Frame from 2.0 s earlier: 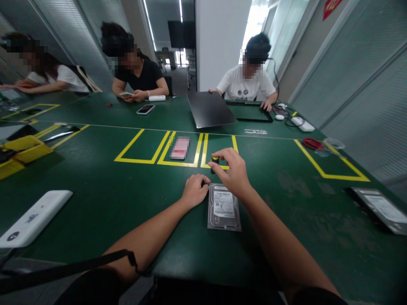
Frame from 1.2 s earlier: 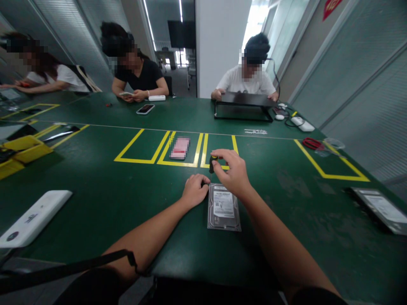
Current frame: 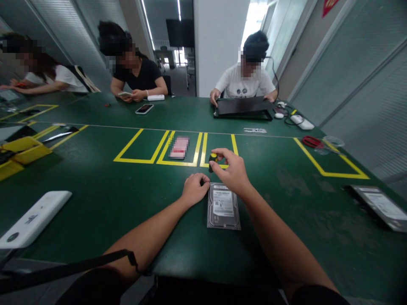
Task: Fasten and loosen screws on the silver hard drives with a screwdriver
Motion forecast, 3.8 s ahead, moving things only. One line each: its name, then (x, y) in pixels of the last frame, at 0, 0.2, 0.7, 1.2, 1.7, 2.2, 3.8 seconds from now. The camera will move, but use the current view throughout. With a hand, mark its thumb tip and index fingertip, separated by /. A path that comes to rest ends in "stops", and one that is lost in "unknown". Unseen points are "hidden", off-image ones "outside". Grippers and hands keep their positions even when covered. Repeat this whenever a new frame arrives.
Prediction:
black and yellow screwdriver: (212, 163) (213, 161) (244, 148) (250, 173) (253, 186) stops
left hand: (207, 183)/(208, 183) (207, 184)/(207, 183) (206, 184)/(207, 182) (217, 210)/(227, 203) (224, 223)/(237, 214) (238, 225)/(237, 217) (232, 228)/(238, 218)
right hand: (213, 162)/(211, 153) (214, 161)/(213, 152) (242, 150)/(243, 140) (257, 190)/(247, 183) (258, 197)/(247, 189) (260, 200)/(247, 188) unknown

